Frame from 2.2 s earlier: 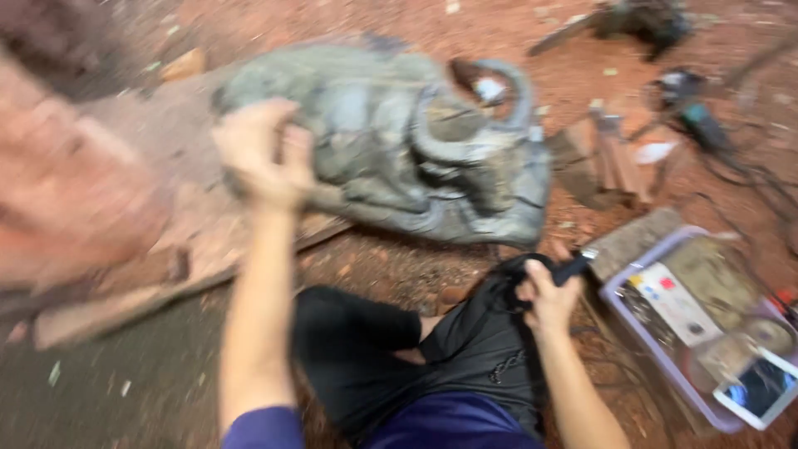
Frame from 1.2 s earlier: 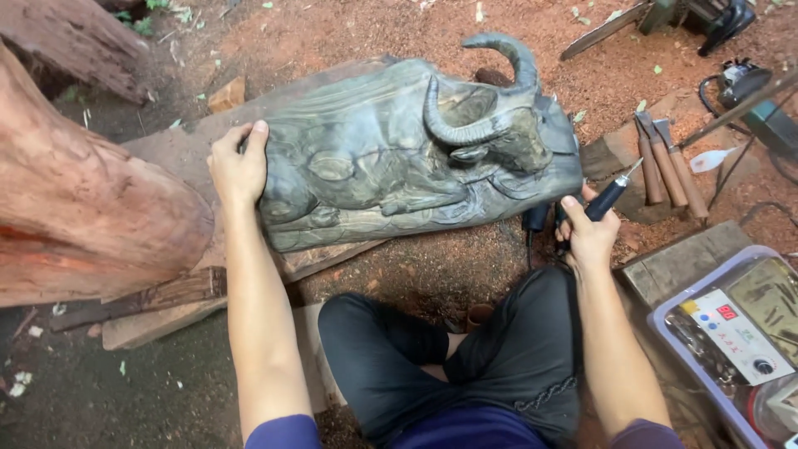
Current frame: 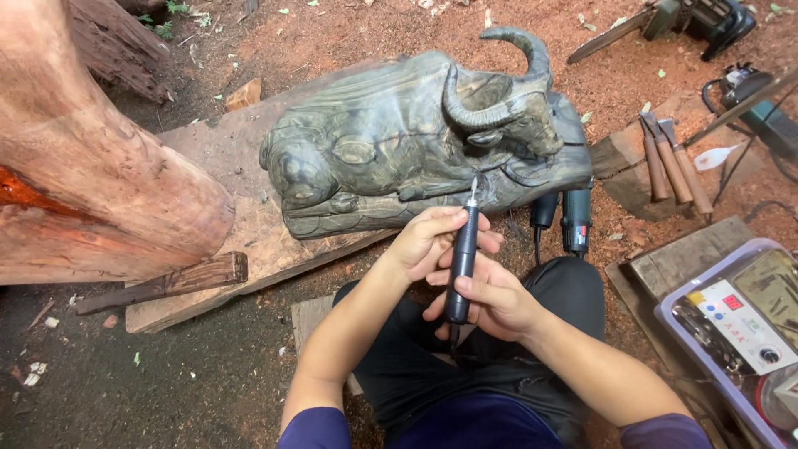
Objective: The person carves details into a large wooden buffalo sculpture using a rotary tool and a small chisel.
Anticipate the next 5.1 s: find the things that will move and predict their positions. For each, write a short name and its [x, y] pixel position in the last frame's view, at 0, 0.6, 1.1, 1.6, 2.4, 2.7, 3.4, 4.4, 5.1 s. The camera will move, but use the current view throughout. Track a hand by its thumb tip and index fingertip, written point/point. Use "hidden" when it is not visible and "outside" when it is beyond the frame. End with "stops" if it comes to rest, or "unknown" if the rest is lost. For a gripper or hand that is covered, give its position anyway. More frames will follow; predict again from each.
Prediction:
black pen-style rotary tool: [463, 259] [461, 221] [454, 208] [444, 208] [448, 207] [441, 203] [477, 193] [485, 221] [570, 246]
left hand: [466, 212]/[489, 225] [476, 168]/[492, 181] [466, 155]/[485, 167] [449, 159]/[470, 178] [448, 158]/[480, 172] [437, 153]/[469, 162] [476, 157]/[502, 158] [478, 200]/[498, 204] [410, 442]/[436, 433]
right hand: [458, 281]/[443, 265] [458, 226]/[443, 214] [452, 211]/[438, 203] [442, 212]/[428, 205] [439, 219]/[426, 203] [436, 219]/[423, 201] [457, 213]/[453, 194] [473, 250]/[470, 233] [557, 269]/[557, 247]

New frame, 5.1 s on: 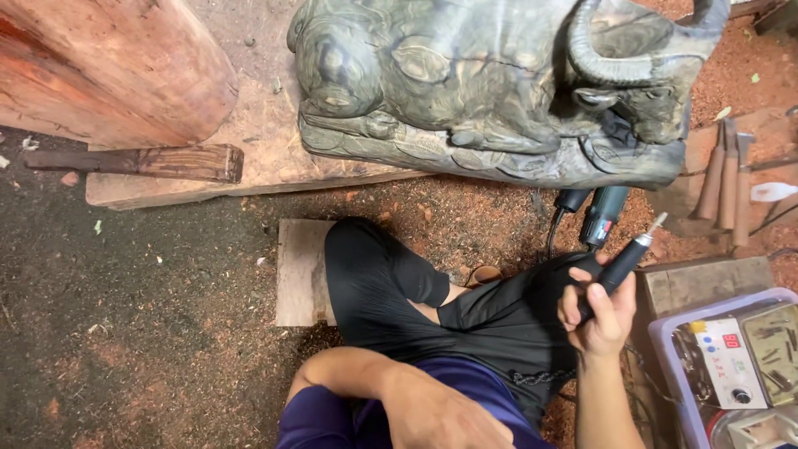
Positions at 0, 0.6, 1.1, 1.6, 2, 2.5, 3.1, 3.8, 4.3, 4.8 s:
black pen-style rotary tool: [617, 271] [608, 268] [573, 249] [504, 238] [502, 235] [511, 233] [493, 234] [501, 238] [496, 236] [497, 246]
right hand: [593, 290]/[600, 266] [582, 292]/[589, 265] [555, 277]/[589, 239] [495, 259]/[515, 215] [493, 254]/[513, 208] [499, 254]/[524, 210] [487, 250]/[508, 211] [489, 253]/[515, 219] [485, 252]/[508, 216] [486, 258]/[513, 227]

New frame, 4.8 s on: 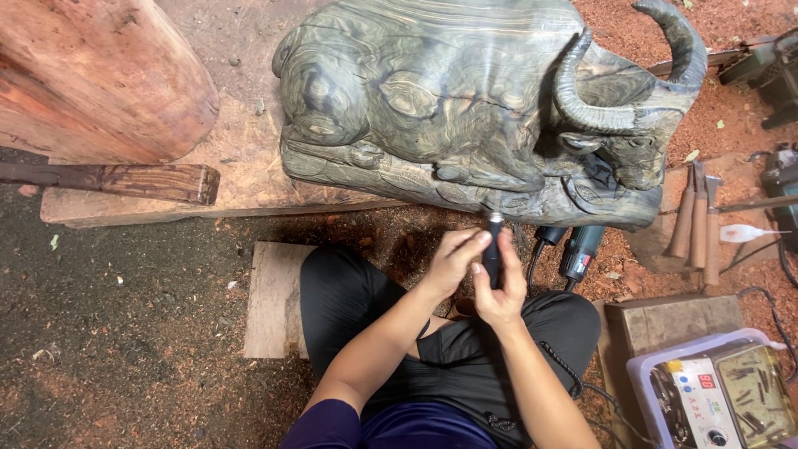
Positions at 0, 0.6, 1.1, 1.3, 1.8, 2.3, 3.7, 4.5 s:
black pen-style rotary tool: [491, 253] [481, 247] [509, 248] [505, 254] [480, 239] [495, 239] [485, 280] [494, 275]
left hand: [495, 232]/[505, 249] [480, 227]/[491, 241] [510, 231]/[513, 252] [517, 236]/[524, 250] [487, 219]/[498, 217] [500, 224]/[509, 226] [441, 313]/[440, 310] [401, 285]/[401, 282]
right hand: [479, 266]/[506, 235] [471, 258]/[495, 229] [494, 261]/[527, 232] [494, 274]/[523, 236] [472, 259]/[493, 219] [484, 261]/[509, 220] [461, 287]/[468, 295] [469, 282]/[475, 290]

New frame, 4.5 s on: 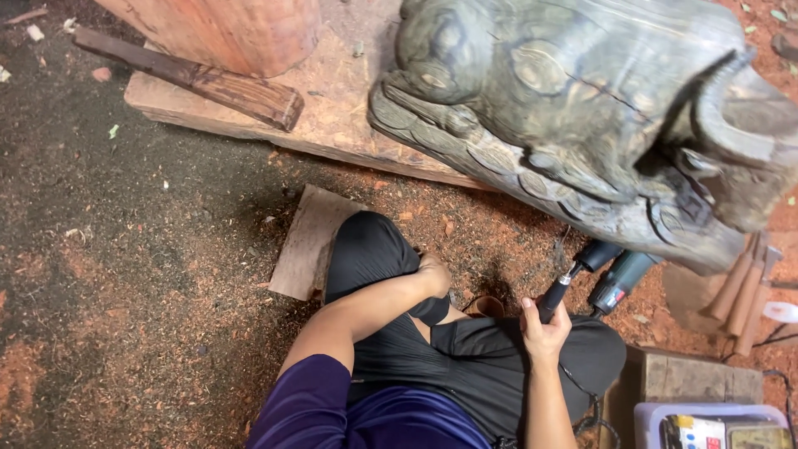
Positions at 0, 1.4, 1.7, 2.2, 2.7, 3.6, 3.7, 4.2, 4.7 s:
black pen-style rotary tool: [552, 297] [540, 296] [541, 297] [514, 289] [527, 304] [513, 245] [516, 244] [547, 248] [578, 260]
left hand: [439, 278]/[437, 276] [465, 320]/[464, 308] [467, 320]/[466, 308] [516, 281]/[519, 287] [543, 287]/[556, 284] [527, 225]/[534, 222] [531, 224]/[538, 222] [563, 228]/[569, 230] [593, 239]/[598, 242]
right hand: [523, 296]/[527, 306] [522, 296]/[527, 305] [522, 297]/[528, 307] [509, 304]/[500, 291] [513, 321]/[530, 302] [501, 258]/[523, 226] [506, 258]/[528, 226] [532, 262]/[558, 231] [563, 271]/[595, 237]

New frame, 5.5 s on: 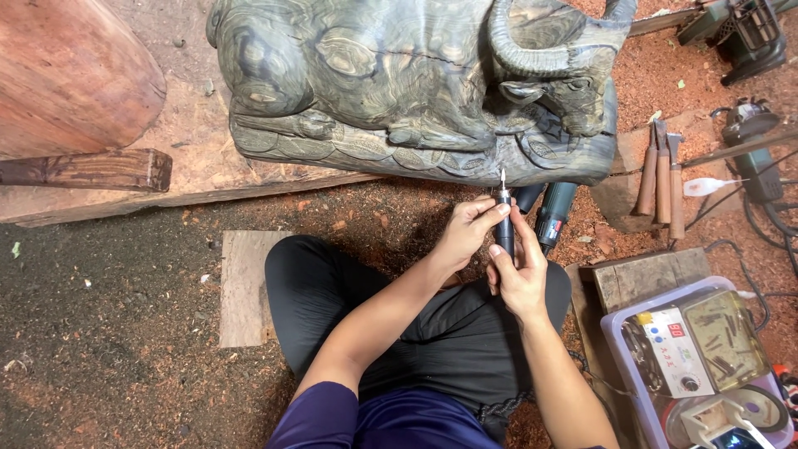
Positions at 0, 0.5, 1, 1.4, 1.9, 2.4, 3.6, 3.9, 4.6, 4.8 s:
black pen-style rotary tool: [504, 229] [494, 228] [500, 230] [492, 236] [490, 235] [482, 234] [314, 243] [323, 246] [325, 246] [312, 246]
left hand: [511, 209]/[516, 208] [502, 206]/[507, 205] [506, 208]/[512, 208] [497, 210]/[503, 216] [498, 209]/[502, 216] [491, 204]/[496, 208] [300, 231]/[325, 233] [308, 230]/[332, 234] [312, 231]/[334, 236] [297, 233]/[319, 234]
right hand: [493, 246]/[513, 206] [484, 243]/[502, 199] [489, 247]/[510, 206] [480, 253]/[503, 212] [477, 253]/[502, 211] [471, 249]/[493, 208] [509, 149]/[505, 133] [509, 144]/[504, 137] [522, 148]/[518, 125] [530, 151]/[517, 134]

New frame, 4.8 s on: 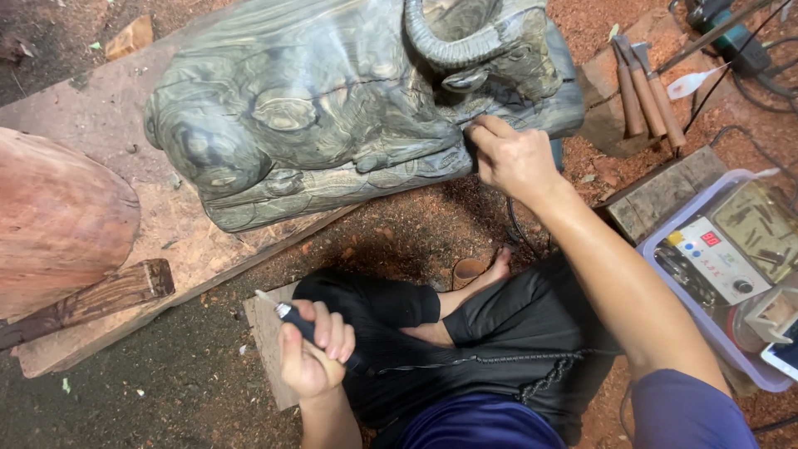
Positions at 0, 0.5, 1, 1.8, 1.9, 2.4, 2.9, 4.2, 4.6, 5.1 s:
black pen-style rotary tool: [309, 334] [252, 376] [257, 366] [292, 357] [293, 353] [306, 350] [367, 326] [472, 259] [481, 226] [477, 227]
small dark chisel: hidden hidden hidden [472, 131] [469, 130] [481, 127] [459, 258] hidden hidden hidden
left hand: [290, 328]/[311, 320] [210, 382]/[241, 368] [220, 366]/[250, 352] [263, 353]/[293, 340] [266, 350]/[297, 338] [274, 346]/[308, 334] [349, 312]/[378, 311] [476, 218]/[484, 220] [470, 196]/[474, 197] [465, 193]/[471, 203]
right hand: [491, 145]/[471, 132] [487, 185]/[488, 191] [491, 202]/[481, 202] [501, 143]/[499, 141] [499, 140]/[495, 140] [512, 141]/[504, 147] [468, 248]/[466, 247] [472, 265]/[473, 218] [483, 238]/[475, 203] [480, 237]/[473, 201]

